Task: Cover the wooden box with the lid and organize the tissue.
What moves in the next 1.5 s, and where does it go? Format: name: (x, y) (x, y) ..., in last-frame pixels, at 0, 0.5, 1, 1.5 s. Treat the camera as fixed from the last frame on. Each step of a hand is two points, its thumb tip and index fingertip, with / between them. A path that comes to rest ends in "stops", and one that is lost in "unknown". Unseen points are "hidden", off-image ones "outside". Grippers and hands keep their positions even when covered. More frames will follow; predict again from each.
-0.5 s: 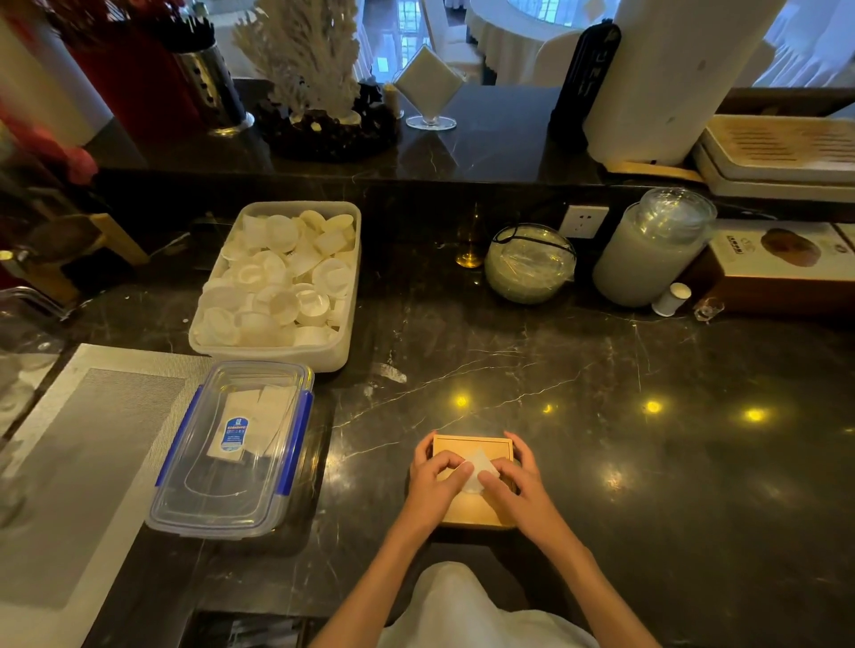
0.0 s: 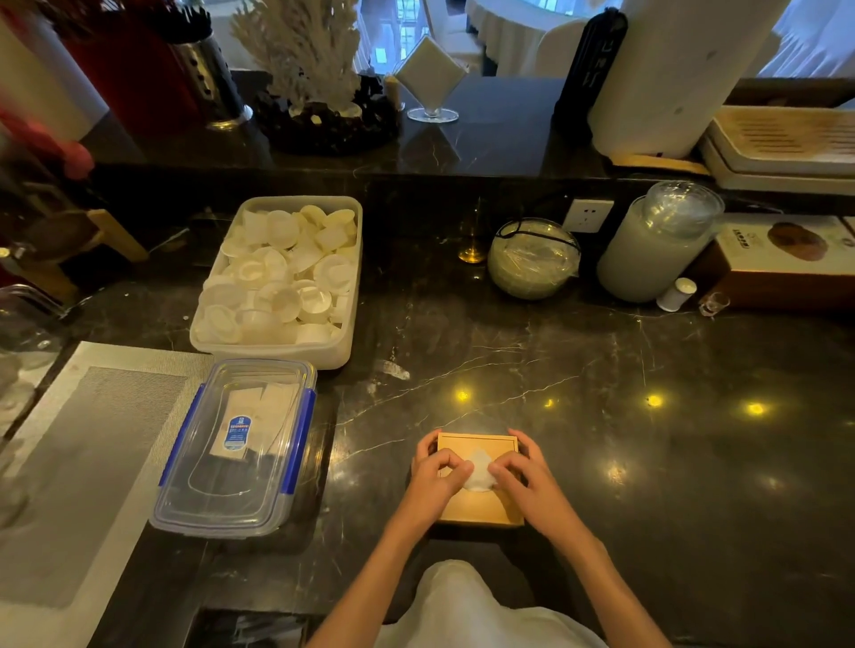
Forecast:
square wooden tissue box with lid: (478, 478) (479, 477) (473, 340) (467, 291)
left hand: (473, 462)/(472, 472) (446, 468)/(440, 441) (444, 332)/(443, 317) (446, 276)/(440, 268)
right hand: (490, 466)/(487, 476) (524, 466)/(508, 453) (500, 338)/(502, 327) (493, 280)/(497, 277)

